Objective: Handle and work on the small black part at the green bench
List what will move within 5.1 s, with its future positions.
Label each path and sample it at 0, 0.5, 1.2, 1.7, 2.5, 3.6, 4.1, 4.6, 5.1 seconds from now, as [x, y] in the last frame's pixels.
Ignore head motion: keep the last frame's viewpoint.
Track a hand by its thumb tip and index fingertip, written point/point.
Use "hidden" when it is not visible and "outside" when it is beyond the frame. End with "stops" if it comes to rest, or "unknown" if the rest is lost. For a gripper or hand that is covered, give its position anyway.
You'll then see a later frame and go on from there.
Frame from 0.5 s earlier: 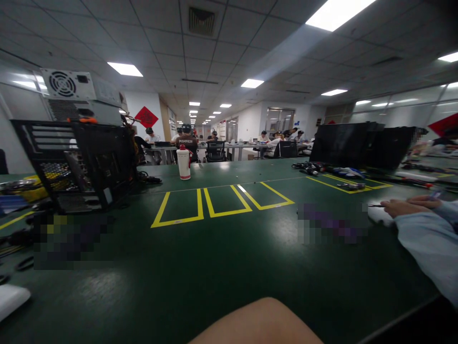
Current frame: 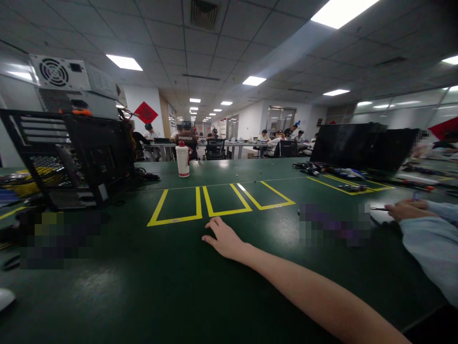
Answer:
right hand: [204, 240]/[204, 228] [205, 235]/[203, 230] [210, 220]/[209, 215] [209, 235]/[208, 223] [209, 226]/[207, 220] [207, 231]/[207, 221] [207, 230]/[207, 221] [207, 228]/[206, 220] [207, 226]/[206, 220]

